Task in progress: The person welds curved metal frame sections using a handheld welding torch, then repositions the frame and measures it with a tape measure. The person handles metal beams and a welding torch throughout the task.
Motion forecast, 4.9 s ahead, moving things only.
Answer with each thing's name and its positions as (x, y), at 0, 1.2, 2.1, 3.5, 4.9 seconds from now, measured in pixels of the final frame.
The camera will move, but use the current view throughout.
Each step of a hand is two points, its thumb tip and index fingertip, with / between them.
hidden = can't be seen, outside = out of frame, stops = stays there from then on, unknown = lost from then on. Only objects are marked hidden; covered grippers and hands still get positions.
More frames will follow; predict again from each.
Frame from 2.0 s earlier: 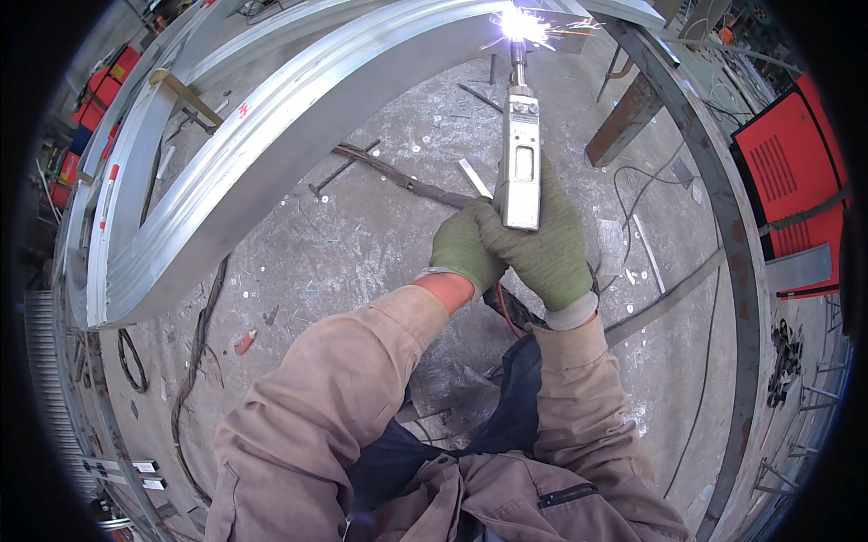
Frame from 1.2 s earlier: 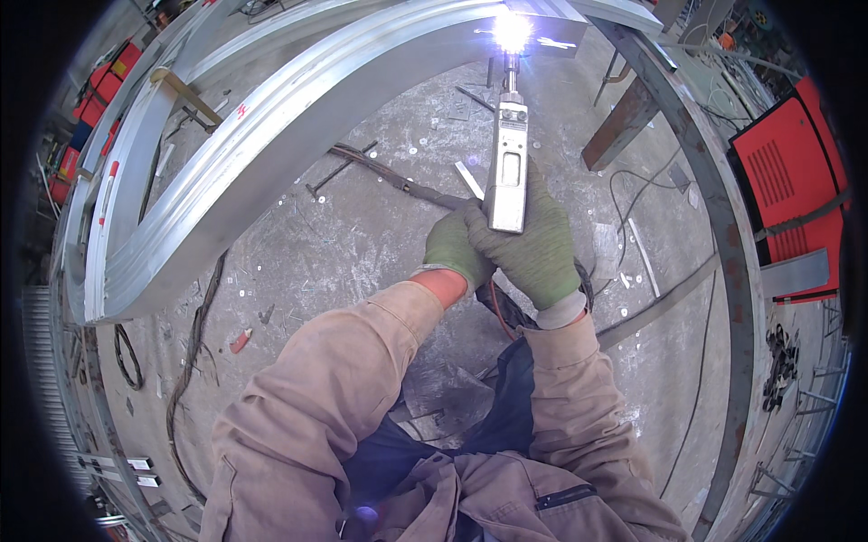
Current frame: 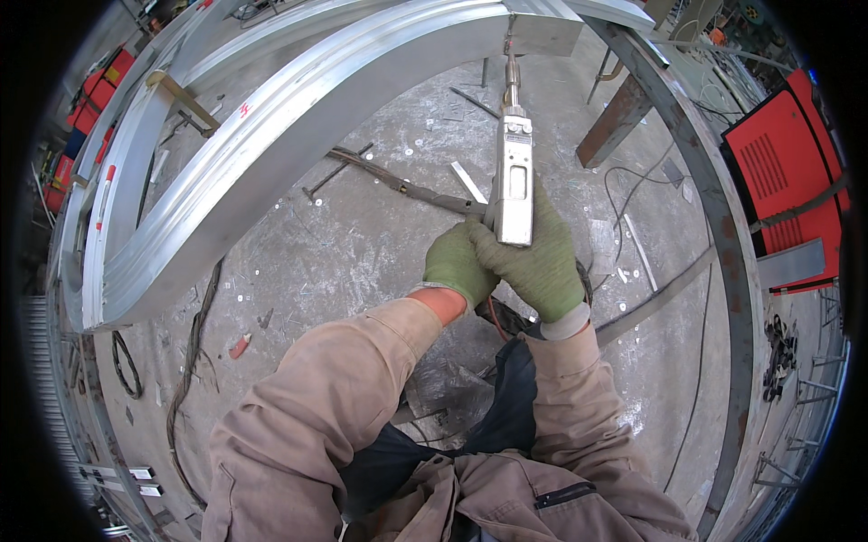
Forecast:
silver handheld welding torch: (515, 178) (517, 145) (512, 148) (508, 158) (502, 166)
left hand: (495, 256)/(486, 234) (497, 226)/(486, 207) (494, 225)/(483, 204) (489, 233)/(480, 216) (487, 236)/(479, 226)
right hand: (470, 229)/(509, 164) (469, 199)/(512, 127) (469, 198)/(509, 131) (467, 206)/(506, 147) (463, 211)/(501, 152)

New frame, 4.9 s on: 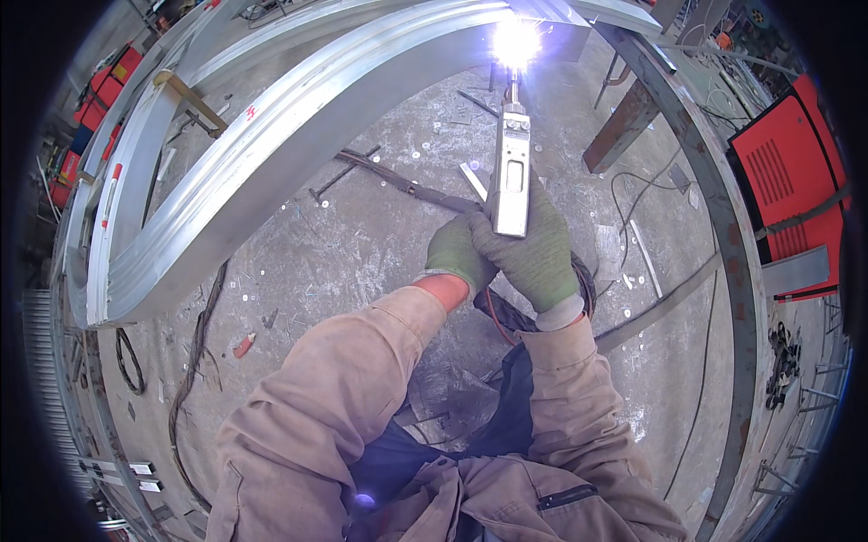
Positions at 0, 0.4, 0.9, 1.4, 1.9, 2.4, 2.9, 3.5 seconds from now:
silver handheld welding torch: (513, 172) (507, 175) (517, 207) (577, 237) (614, 240) (594, 228) (593, 229) (568, 247)
left hand: (496, 242)/(489, 231) (495, 247)/(486, 237) (491, 294)/(487, 282) (523, 331)/(519, 310) (499, 120)/(461, 73) (356, 114)/(283, 90) (358, 120)/(291, 93) (374, 107)/(301, 91)
right hand: (473, 217)/(512, 159) (471, 221)/(509, 163) (474, 255)/(517, 208) (533, 257)/(554, 244) (601, 249)/(585, 236) (587, 243)/(567, 234) (587, 239)/(566, 231) (573, 230)/(558, 220)

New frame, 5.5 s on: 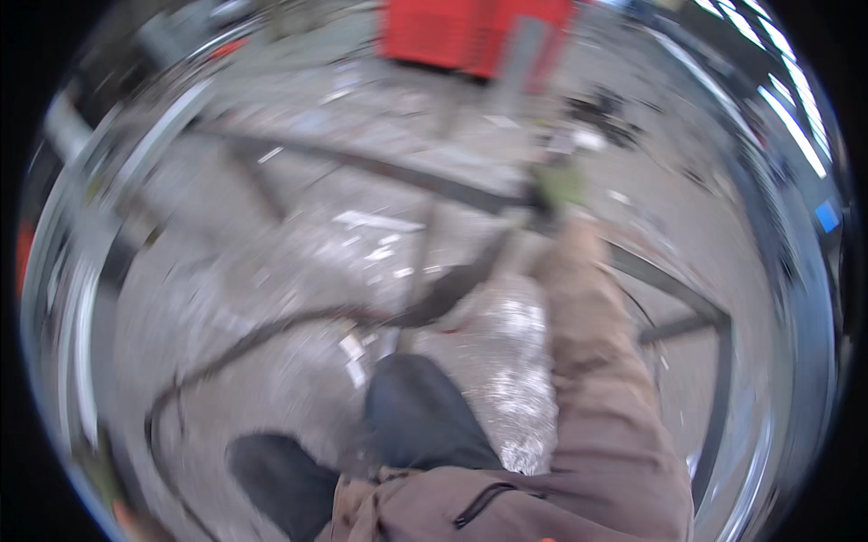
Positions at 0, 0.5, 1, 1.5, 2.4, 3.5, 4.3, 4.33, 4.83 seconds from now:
silver handheld welding torch: (563, 152) (616, 179) (618, 181) (589, 172) (570, 166) stops
right hand: (546, 174)/(566, 162) (584, 185)/(603, 164) (570, 205)/(597, 172) (540, 224)/(568, 202) outside outside outside outside outside

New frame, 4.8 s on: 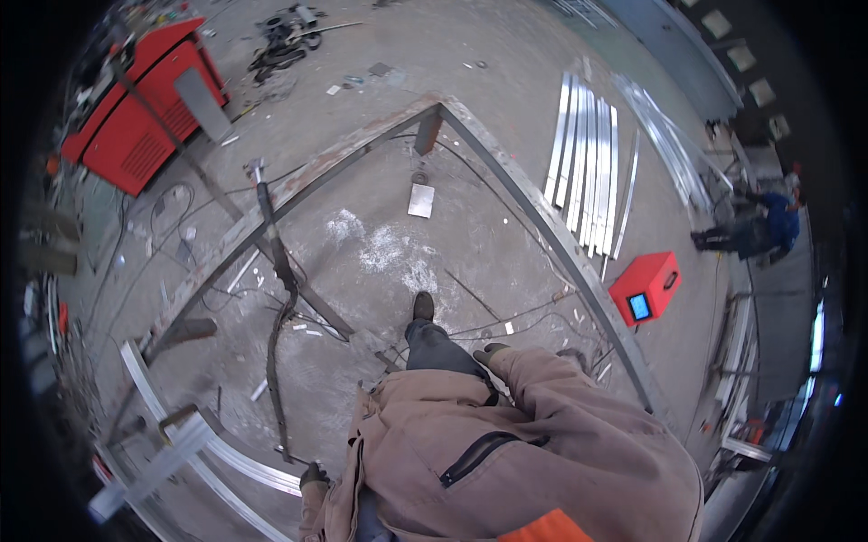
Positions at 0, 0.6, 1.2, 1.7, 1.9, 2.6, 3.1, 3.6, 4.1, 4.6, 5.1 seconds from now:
left hand: (322, 450)/(322, 451) (348, 331)/(341, 333) (368, 211)/(357, 218) (372, 157)/(360, 161) (382, 153)/(368, 162) (407, 127)/(393, 139) (494, 27)/(476, 29) (472, 50)/(459, 57) (500, 4)/(491, 9) outside outside
right hand: (469, 354)/(481, 349) (498, 288)/(502, 293) (493, 289)/(492, 300) (638, 214)/(629, 224) (640, 220)/(632, 227) (548, 124)/(545, 136) (564, 114)/(564, 127) (572, 78)/(570, 86) (577, 78)/(580, 85) (561, 28)/(560, 35) (570, 11)/(569, 17)

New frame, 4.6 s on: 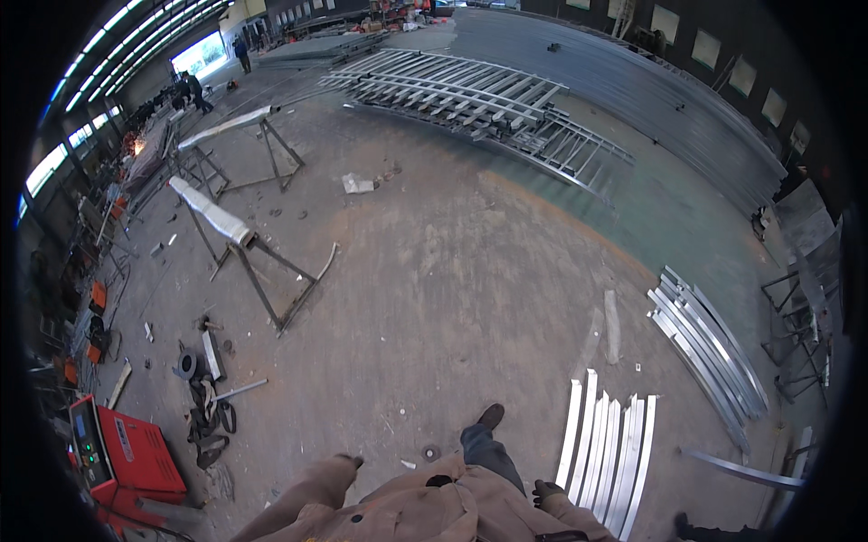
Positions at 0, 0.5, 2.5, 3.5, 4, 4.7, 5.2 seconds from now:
left hand: (349, 468)/(351, 460) (389, 407)/(379, 414) (416, 358)/(409, 370) (364, 492)/(373, 502) (385, 513)/(402, 514) outside outside
right hand: (523, 482)/(524, 483) (559, 334)/(559, 344) (564, 321)/(565, 332) (401, 344)/(415, 347) (268, 366)/(281, 364) (236, 486)/(244, 477) (181, 534)/(187, 528)

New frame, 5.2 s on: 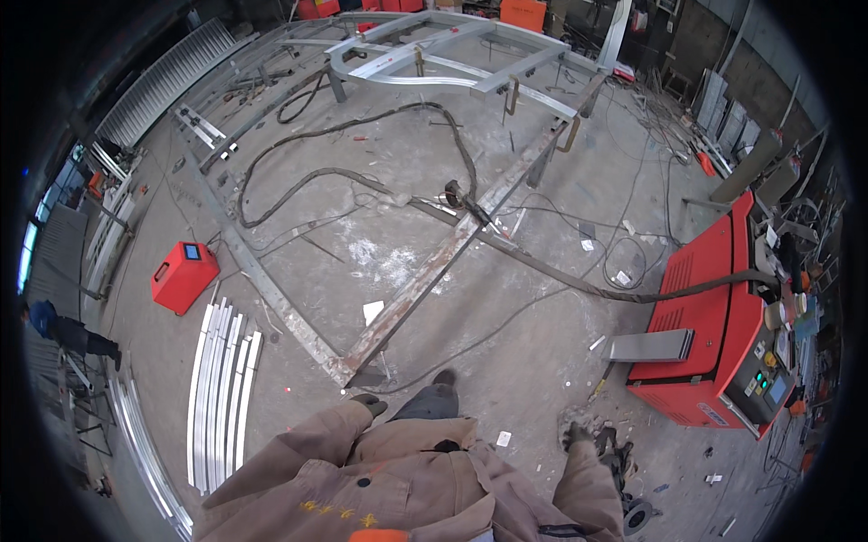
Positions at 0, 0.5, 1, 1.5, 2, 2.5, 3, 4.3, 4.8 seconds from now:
left hand: (380, 407)/(371, 403) (446, 331)/(432, 332) (530, 251)/(514, 258) (555, 213)/(540, 220) (573, 136)/(561, 142) (591, 133)/(581, 140) (603, 110)/(596, 116) (606, 73)/(602, 77) (579, 44)/(576, 48)
right hand: (564, 417)/(557, 427) (584, 409)/(578, 419) (636, 307)/(631, 320) (644, 248)/(640, 257) (652, 189)/(649, 198) (656, 168)/(656, 177) (661, 132)/(661, 139) (633, 76)/(635, 82) (607, 59)/(609, 65)

